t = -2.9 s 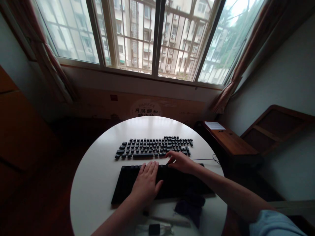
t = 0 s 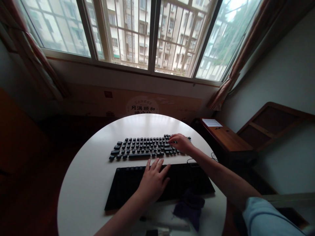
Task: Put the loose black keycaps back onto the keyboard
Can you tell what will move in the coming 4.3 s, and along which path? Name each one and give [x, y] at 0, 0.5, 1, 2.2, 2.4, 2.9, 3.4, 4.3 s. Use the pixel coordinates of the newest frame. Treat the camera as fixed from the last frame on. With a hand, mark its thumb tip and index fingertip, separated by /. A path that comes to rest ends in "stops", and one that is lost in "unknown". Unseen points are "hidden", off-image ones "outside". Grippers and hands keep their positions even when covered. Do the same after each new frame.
black keycap: [165, 136] [165, 135] [170, 149] [173, 164] [174, 162] [172, 165] hidden hidden
black keycap: [168, 136] [168, 136] [168, 136] [168, 136] [168, 136] [168, 136] [168, 136] [162, 133]
right hand: [169, 145]/[167, 145] [166, 136]/[164, 135] [169, 149]/[168, 149] [174, 166]/[172, 160] [174, 164]/[174, 158] [174, 167]/[169, 163] [172, 157]/[168, 154] [165, 134]/[165, 133]

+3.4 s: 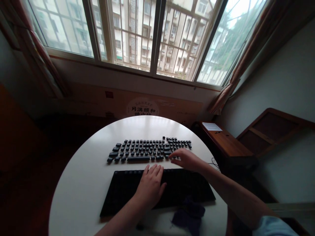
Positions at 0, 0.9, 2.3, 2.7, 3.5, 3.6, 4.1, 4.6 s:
black keycap: [164, 138] [163, 136] [152, 166] [152, 167] [145, 163] [145, 163] [144, 162] hidden
left hand: [164, 182]/[165, 168] [164, 183]/[165, 169] [157, 163]/[160, 161] [158, 165]/[160, 162] [152, 161]/[155, 162] [152, 161]/[155, 162] [151, 161]/[155, 161] [159, 169]/[160, 175]
right hand: [172, 161]/[168, 158] [165, 137]/[165, 135] [158, 163]/[154, 146] [157, 168]/[152, 164] [168, 140]/[167, 138] [167, 141]/[166, 139] [166, 142]/[165, 139] [168, 139]/[167, 138]

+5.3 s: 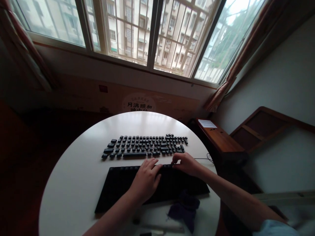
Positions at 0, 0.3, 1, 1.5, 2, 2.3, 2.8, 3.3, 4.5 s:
black keycap: [167, 134] [167, 134] [167, 134] [167, 134] [167, 134] [167, 133] [179, 135] [180, 163] [176, 164]
left hand: [158, 175]/[163, 166] [157, 176]/[163, 167] [157, 176]/[163, 167] [160, 178]/[165, 167] [175, 184]/[174, 166] [177, 183]/[174, 166] [176, 183]/[174, 167] [173, 182]/[174, 166] [173, 183]/[174, 166]
right hand: [175, 167]/[173, 165] [174, 166]/[171, 163] [174, 166]/[172, 166] [175, 140]/[171, 140] [168, 135]/[166, 133] [166, 136]/[165, 134] [179, 136]/[176, 134] [184, 166]/[177, 165] [176, 167]/[175, 165]

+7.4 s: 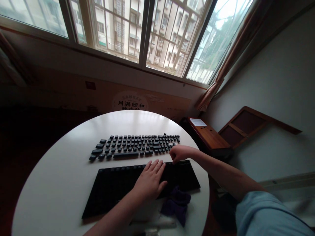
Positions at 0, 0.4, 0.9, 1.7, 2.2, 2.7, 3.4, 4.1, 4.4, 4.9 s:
black keycap: [165, 134] [165, 134] [165, 130] [177, 160] [176, 162] [174, 163] stops
black keycap: [112, 137] [112, 137] [112, 137] [112, 137] [112, 137] [112, 137] [111, 137] [110, 137] [108, 134] [94, 175]
left hand: [167, 183]/[167, 166] [166, 183]/[166, 166] [166, 184]/[166, 165] [171, 176]/[173, 161] [172, 175]/[173, 162] [172, 175]/[172, 161] [120, 130]/[120, 129] [113, 137]/[113, 135] [113, 133]/[113, 130] [92, 178]/[95, 176]
right hand: [174, 164]/[174, 161] [168, 132]/[167, 132] [165, 131]/[165, 131] [178, 160]/[176, 160] [176, 162]/[174, 162] [175, 163]/[173, 162] [180, 167]/[175, 166] [180, 165]/[176, 163] stops

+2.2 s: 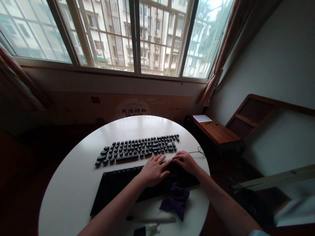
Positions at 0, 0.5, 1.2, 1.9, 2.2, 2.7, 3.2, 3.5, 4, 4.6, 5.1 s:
black keycap: [114, 144] [114, 144] [113, 144] [113, 144] [111, 142] [98, 179] [104, 180] [105, 181] stops
black keycap: [118, 143] [118, 143] [118, 143] [118, 143] [118, 143] [118, 143] [118, 143] [118, 143] [118, 143] [115, 146] [96, 181]
left hand: [169, 173]/[171, 161] [169, 172]/[170, 159] [118, 136]/[120, 136] [115, 143]/[115, 142] [115, 140]/[114, 137] [96, 180]/[99, 179] [99, 184]/[105, 182] [100, 185]/[106, 181] [99, 187]/[103, 187] [96, 188]/[101, 188] [93, 185]/[97, 186]
right hand: [174, 160]/[172, 160] [173, 162]/[171, 161] [177, 164]/[173, 164] [178, 163]/[174, 161] [178, 163]/[175, 162] [179, 164]/[176, 163] [179, 165]/[176, 163] [176, 164]/[174, 162] [128, 144]/[125, 144] [118, 146]/[115, 146] [103, 182]/[103, 180]

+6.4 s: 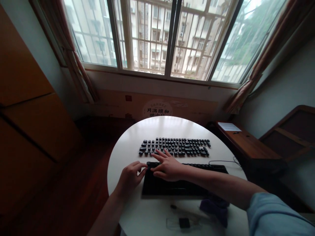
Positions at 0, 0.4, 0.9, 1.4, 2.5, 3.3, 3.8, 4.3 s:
black keycap: [157, 139] [157, 139] [156, 137] [157, 167] [157, 167] hidden hidden hidden
black keycap: [160, 139] [160, 139] [160, 139] [160, 139] [160, 139] [160, 137] [164, 165] [162, 167]
left hand: [145, 169]/[148, 169] [145, 172]/[152, 169] [143, 172]/[151, 168] [142, 168]/[148, 167] [142, 169]/[148, 169] [151, 176]/[160, 169] [155, 179]/[161, 173] [155, 179]/[162, 175]
right hand: [155, 173]/[151, 171] [160, 136]/[158, 136] [157, 137]/[154, 137] [157, 170]/[156, 170] [159, 158]/[157, 158] [160, 137]/[158, 137] [164, 168]/[163, 165] [162, 169]/[161, 168]

